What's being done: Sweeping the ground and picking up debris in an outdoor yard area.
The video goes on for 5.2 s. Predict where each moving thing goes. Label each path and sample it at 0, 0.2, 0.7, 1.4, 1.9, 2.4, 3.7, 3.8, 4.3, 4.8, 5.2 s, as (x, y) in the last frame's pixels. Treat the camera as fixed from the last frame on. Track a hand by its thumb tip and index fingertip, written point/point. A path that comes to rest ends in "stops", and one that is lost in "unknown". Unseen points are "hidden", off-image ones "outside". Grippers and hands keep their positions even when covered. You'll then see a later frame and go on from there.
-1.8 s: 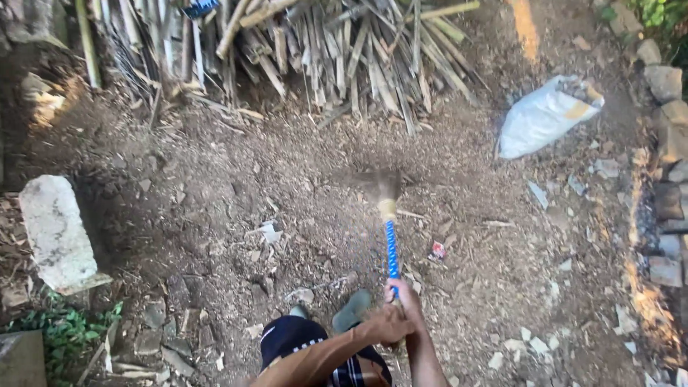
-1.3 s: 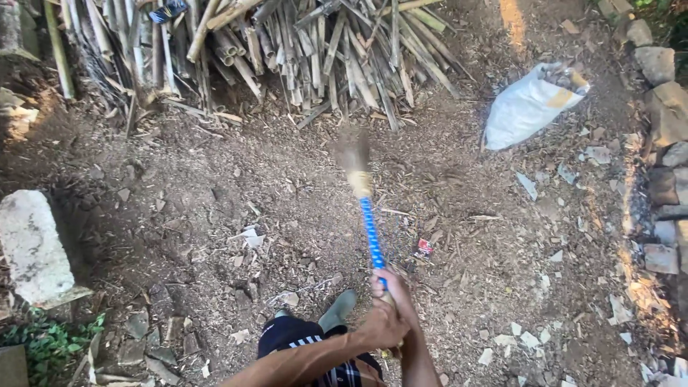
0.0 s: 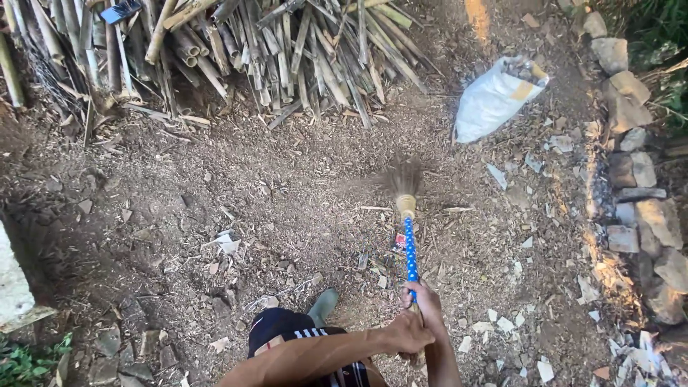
straw broom with blue polka-dot handle: (410, 243) (407, 243) (413, 267) (444, 291) (443, 296) (460, 280) (374, 224) (380, 218) (330, 172) (356, 163) (345, 150)
left hand: (428, 340)/(420, 351) (431, 345)/(423, 354) (453, 359)/(435, 362) (490, 384)/outside outside outside (401, 306)/(396, 312) (398, 299)/(392, 305) (350, 258)/(350, 264) (348, 240)/(338, 245) (349, 224)/(343, 227)
right hand: (407, 284)/(407, 286) (407, 290)/(406, 289) (418, 306)/(419, 309) (450, 329)/(449, 330) (457, 351)/(458, 343) (451, 323)/(450, 324) (378, 260)/(377, 260) (380, 255)/(380, 255) (332, 212)/(333, 211) (345, 203)/(346, 203) (337, 185)/(339, 185)

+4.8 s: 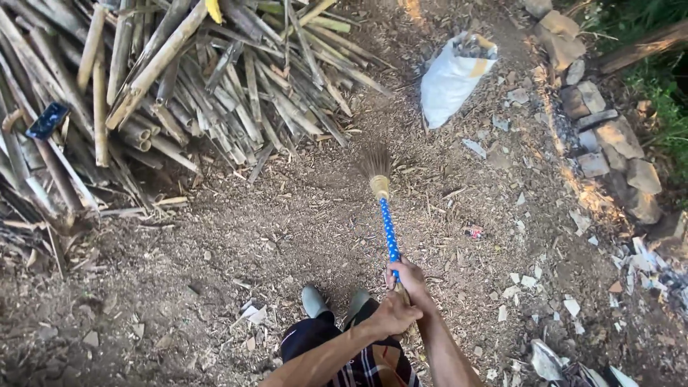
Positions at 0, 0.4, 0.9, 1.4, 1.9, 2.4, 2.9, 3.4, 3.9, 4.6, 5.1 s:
straw broom with blue polka-dot handle: (388, 224) (366, 208) (435, 206) (463, 212) (460, 222) (495, 228) (499, 323) (472, 227) (457, 294) (459, 303) (454, 269)
left hand: (417, 311)/(409, 319) (400, 282)/(397, 288) (441, 284)/(436, 287) (473, 277)/(470, 281) (494, 298)/(491, 304) (471, 311)/(468, 310) (446, 328)/(439, 328) (417, 259)/(411, 259) (412, 265)/(409, 263) (392, 279)/(387, 276) (388, 274)/(381, 271)
right hand: (390, 263)/(390, 263) (371, 244)/(372, 243) (419, 240)/(419, 240) (448, 243)/(447, 245) (454, 257)/(452, 258) (475, 261)/(472, 258) (461, 312)/(455, 313) (431, 239)/(430, 238) (424, 275)/(419, 273) (417, 277)/(418, 280) (412, 259)/(412, 259)

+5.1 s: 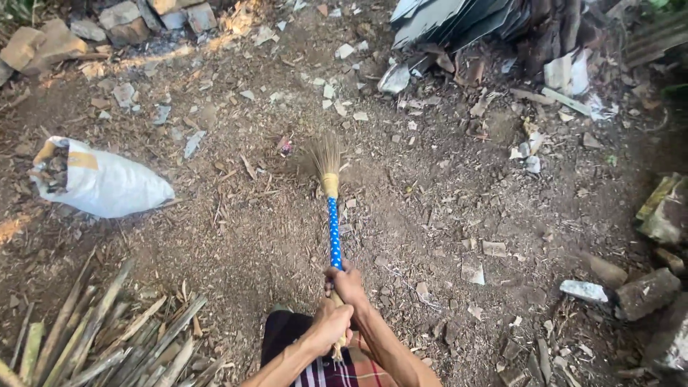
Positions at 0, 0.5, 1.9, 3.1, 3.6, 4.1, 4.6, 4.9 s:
straw broom with blue polka-dot handle: (334, 228) (362, 243) (297, 279) (241, 298) (231, 300) (142, 249) (135, 276) (110, 245)
left hand: (350, 308)/(348, 318) (352, 302)/(350, 307) (262, 365)/(259, 373) (225, 382)/outside (175, 370)/(169, 375) (113, 332)/(109, 337) (80, 345)/(74, 349) (75, 322)/(71, 328)
right hand: (330, 270)/(330, 270) (349, 269)/(348, 269) (277, 313)/(276, 311) (230, 330)/(227, 334) (200, 320)/(200, 322) (135, 285)/(137, 284) (114, 299)/(115, 301) (104, 277)/(103, 278)

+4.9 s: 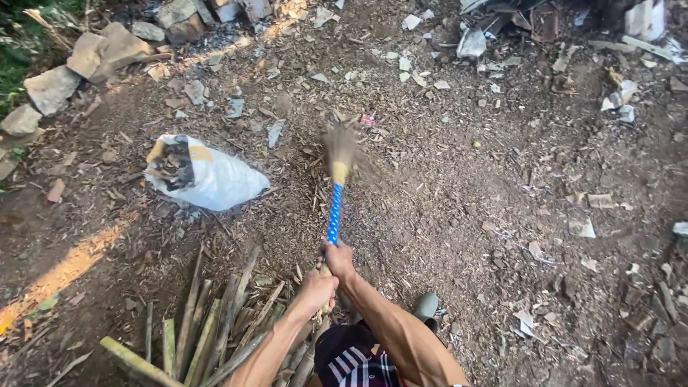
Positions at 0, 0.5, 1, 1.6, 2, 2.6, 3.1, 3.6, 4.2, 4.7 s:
straw broom with blue polka-dot handle: (334, 212) (344, 235) (302, 212) (287, 249) (286, 195) (452, 201) (393, 171) (429, 172) (429, 148) (355, 156)
left hand: (335, 283)/(335, 289) (316, 311)/(314, 315) (308, 298)/(310, 305) (269, 317)/(268, 322) (295, 286)/(297, 291) (427, 261)/(424, 266) (409, 243)/(410, 247) (422, 231)/(420, 234) (433, 220)/(432, 226) (373, 211)/(375, 213)
right hand: (324, 245)/(323, 246) (318, 265)/(319, 264) (295, 256)/(296, 255) (268, 274)/(265, 278) (278, 243)/(280, 240) (423, 226)/(422, 226) (384, 209)/(384, 209) (407, 199)/(407, 201) (413, 188)/(412, 186) (352, 187)/(352, 189)

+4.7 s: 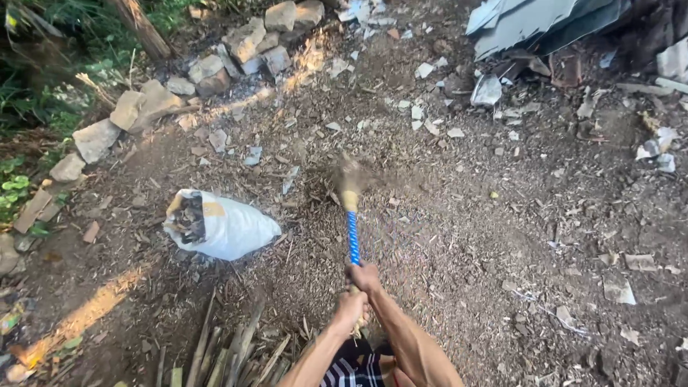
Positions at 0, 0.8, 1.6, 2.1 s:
straw broom with blue polka-dot handle: (353, 236) (343, 227) (313, 244) (311, 206)
left hand: (368, 300)/(369, 303) (358, 287)/(361, 290) (310, 308)/(308, 311) (322, 284)/(322, 291)
right hand: (349, 267)/(350, 268) (343, 260)/(343, 259) (305, 276)/(304, 276) (308, 247)/(308, 240)

